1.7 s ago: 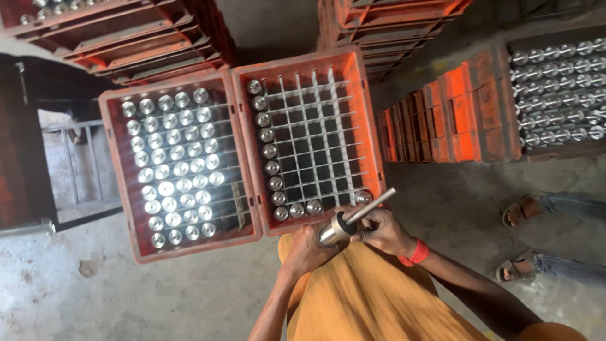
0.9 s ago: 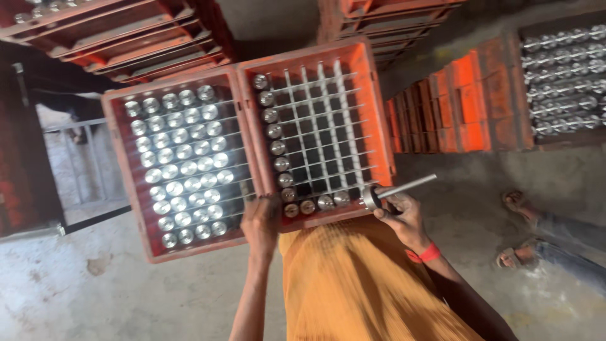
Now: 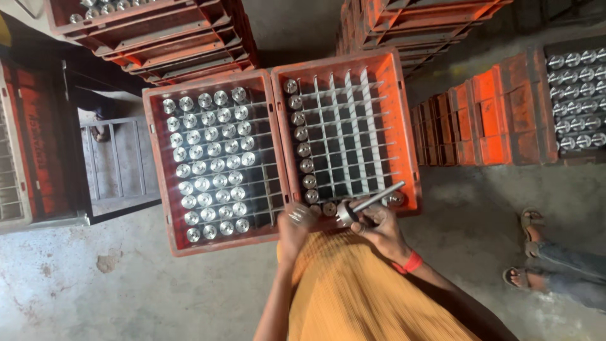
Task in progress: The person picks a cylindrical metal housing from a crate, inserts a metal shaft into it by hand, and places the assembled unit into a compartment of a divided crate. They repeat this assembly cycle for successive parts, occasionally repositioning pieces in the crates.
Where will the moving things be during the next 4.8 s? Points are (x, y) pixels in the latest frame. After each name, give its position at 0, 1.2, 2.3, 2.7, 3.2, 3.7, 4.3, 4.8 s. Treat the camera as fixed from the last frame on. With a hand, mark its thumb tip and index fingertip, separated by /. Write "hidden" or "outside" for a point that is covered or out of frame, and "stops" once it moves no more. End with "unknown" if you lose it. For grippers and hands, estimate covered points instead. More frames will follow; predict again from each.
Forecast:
metal shaft tool with pinned head: (358, 208) (403, 195) (365, 201) (363, 200) (380, 214) (420, 183) (378, 200) (375, 200)
cylindrical metal housing: (299, 217) (372, 217) hidden hidden (375, 201) stops
cylindrical metal housing: (248, 158) (248, 158) (249, 162) (303, 200) (368, 223) (327, 194) stops
cylindrical metal housing: (247, 143) (247, 143) (247, 143) (247, 143) (247, 143) (247, 143) (249, 143) (278, 180)
left hand: (312, 209)/(305, 215) (378, 228)/(370, 207) (261, 167)/(245, 156) (322, 199)/(314, 199) (377, 234)/(366, 214) (319, 216)/(324, 193) (259, 145)/(241, 133) (304, 182)/(295, 183)
right hand: (351, 227)/(351, 209) (399, 213)/(398, 196) (359, 218)/(359, 201) (358, 217)/(357, 199) (375, 233)/(372, 213) (409, 198)/(411, 183) (370, 215)/(371, 200) (367, 215)/(368, 199)

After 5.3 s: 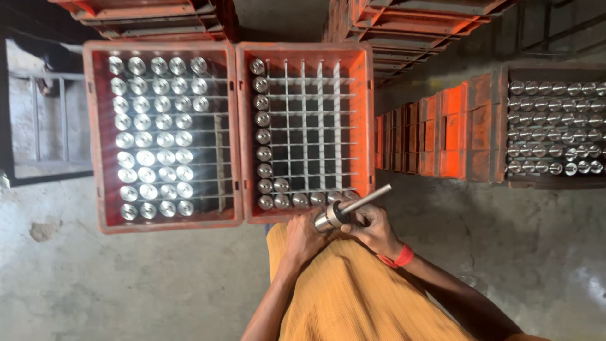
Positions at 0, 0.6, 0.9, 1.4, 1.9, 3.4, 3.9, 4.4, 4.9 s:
metal shaft tool with pinned head: (348, 208) (374, 182) (365, 197) (369, 198) (369, 197) (345, 190) (365, 187) (360, 192) (358, 197)
cylindrical metal housing: (324, 222) (297, 190) (309, 193) (318, 196) (310, 188) (299, 184) stops
cylindrical metal housing: (200, 104) (200, 104) (200, 104) (200, 104) (200, 104) (321, 198) (308, 190) (316, 185) (316, 185)
cylindrical metal housing: (199, 86) (199, 86) (199, 86) (199, 86) (199, 86) (199, 86) (199, 86) (199, 86) (188, 102)
left hand: (338, 231)/(327, 214) (296, 205)/(292, 185) (280, 199)/(282, 188) (324, 208)/(328, 196) (322, 205)/(325, 191) (324, 207)/(318, 197) (299, 219)/(300, 189) (213, 136)/(207, 131) (204, 105)/(185, 92)
right hand: (341, 228)/(339, 209) (366, 200)/(366, 185) (354, 211)/(358, 197) (359, 210)/(362, 199) (356, 209)/(360, 200) (334, 205)/(336, 188) (352, 203)/(354, 186) (350, 207)/(353, 192) (348, 213)/(351, 197)

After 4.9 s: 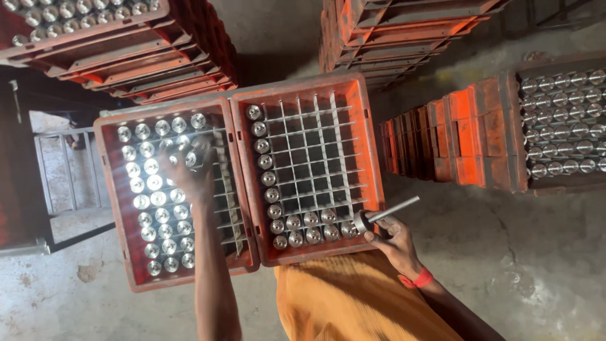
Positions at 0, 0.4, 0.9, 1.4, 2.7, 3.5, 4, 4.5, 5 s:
metal shaft tool with pinned head: (374, 217) (353, 211) (358, 228) (386, 205) (364, 209) (374, 229) (410, 204) (405, 211) (376, 219)
cylindrical metal housing: (194, 156) (291, 208) (341, 242) (346, 214) hidden (345, 212) stops
cylindrical metal housing: (198, 121) (198, 121) (198, 121) (198, 121) (320, 220) (349, 240) (359, 213) (363, 208) (363, 208)
left hand: (212, 149)/(192, 141) (307, 207)/(302, 205) (352, 252)/(345, 233) (334, 244)/(345, 220) (332, 217)/(324, 213) (350, 249)/(348, 228) (359, 243)/(354, 212) (268, 239)/(263, 229) (217, 248)/(197, 244)
right hand: (367, 235)/(367, 218) (347, 233)/(346, 212) (355, 247)/(352, 228) (377, 223)/(380, 206) (354, 230)/(355, 210) (368, 250)/(368, 228) (398, 219)/(400, 204) (394, 225)/(394, 211) (370, 235)/(369, 219)

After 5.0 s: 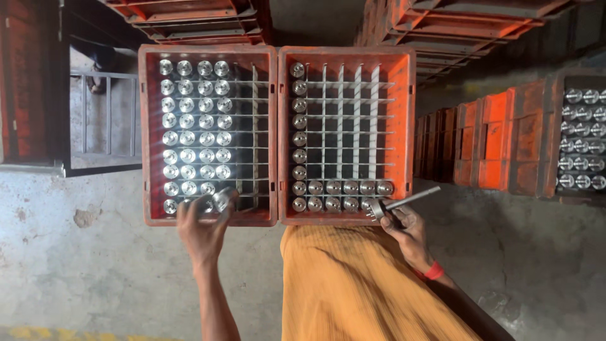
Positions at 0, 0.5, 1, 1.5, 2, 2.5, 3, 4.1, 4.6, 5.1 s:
metal shaft tool with pinned head: (391, 206) (386, 210) (388, 226) (417, 201) (402, 211) (391, 209) (384, 216) (407, 213) (394, 206) (378, 216)
cylindrical metal housing: (223, 198) (348, 220) (362, 226) (318, 189) (315, 172) stops
cylindrical metal housing: (222, 205) (222, 205) (222, 205) (222, 205) (222, 205) (218, 208) (330, 216) (329, 177) stops
cylindrical metal housing: (223, 171) (223, 171) (223, 171) (223, 171) (223, 171) (223, 171) (223, 171) (223, 171) (224, 172) (288, 185)
left hand: (230, 204)/(211, 196) (349, 223)/(344, 211) (365, 242)/(359, 224) (323, 206)/(318, 182) (261, 207)/(262, 194) (230, 209)/(214, 209) (335, 221)/(332, 209) (316, 203)/(326, 185) (232, 177)/(220, 164) (307, 192)/(305, 181)
right hand: (382, 220)/(383, 204) (375, 229)/(378, 208) (378, 245)/(381, 223) (401, 216)/(405, 200) (391, 224)/(394, 210) (383, 226)/(385, 209) (376, 236)/(378, 215) (395, 228)/(400, 209) (387, 224)/(389, 207) (370, 233)/(371, 213)

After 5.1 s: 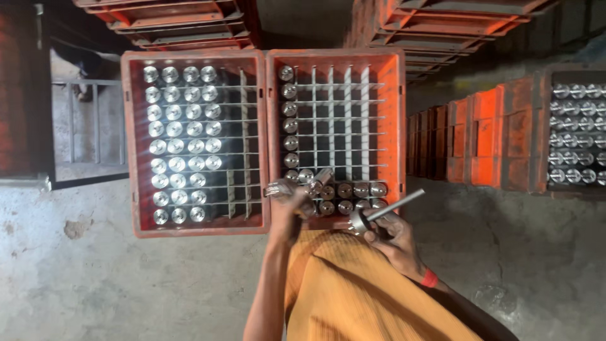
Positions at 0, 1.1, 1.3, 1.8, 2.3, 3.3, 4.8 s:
metal shaft tool with pinned head: (373, 217) (410, 199) (402, 204) (390, 204) (376, 211) (414, 191) (371, 206)
cylindrical metal housing: (280, 190) (342, 176) stops
cylindrical metal housing: (213, 163) (213, 163) (213, 163) (214, 164) (263, 193) (358, 182) (360, 174)
cylindrical metal housing: (213, 145) (213, 145) (213, 145) (213, 145) (213, 145) (213, 145) (340, 221)
left hand: (301, 195)/(298, 184) (326, 207)/(342, 182) (315, 202)/(316, 181) (227, 168)/(208, 157) (297, 193)/(289, 189) (339, 209)/(355, 184) (345, 231)/(340, 217)
right hand: (366, 235)/(366, 214) (395, 214)/(400, 197) (387, 218)/(392, 202) (379, 221)/(382, 204) (366, 228)/(368, 210) (398, 206)/(404, 190) (363, 228)/(362, 207)

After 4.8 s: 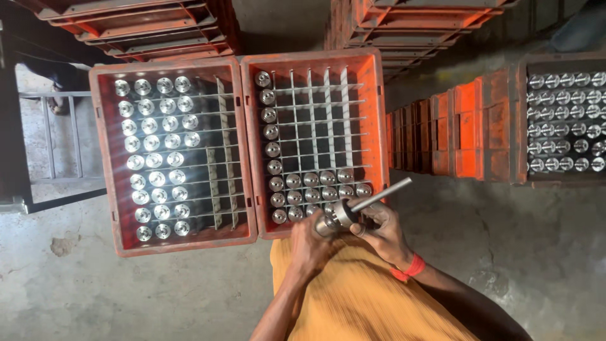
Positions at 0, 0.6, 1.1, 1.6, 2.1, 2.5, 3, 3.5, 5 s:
metal shaft tool with pinned head: (358, 207) (400, 181) (407, 189) (381, 200) (361, 204) (364, 215) (389, 182) (379, 197) (387, 191)
cylindrical metal housing: (328, 224) (339, 197) (362, 175) stops
cylindrical metal housing: (191, 139) (191, 139) (191, 139) (192, 139) (292, 197) (339, 227) (291, 170) stops
cylindrical metal housing: (189, 121) (189, 121) (189, 121) (189, 121) (189, 121) (189, 121) (189, 121) (189, 124) (313, 181)
left hand: (334, 233)/(328, 219) (332, 216)/(341, 194) (302, 197)/(305, 178) (205, 138)/(188, 124) (310, 193)/(306, 192) (345, 239)/(341, 220) (291, 186)/(292, 158) (206, 130)/(196, 126) (323, 201)/(315, 173)
right hand: (351, 230)/(349, 208) (386, 200)/(390, 183) (393, 202)/(399, 186) (371, 216)/(373, 200) (354, 224)/(353, 204) (357, 237)/(354, 215) (377, 198)/(379, 182) (368, 212)/(370, 197) (372, 209)/(376, 191)

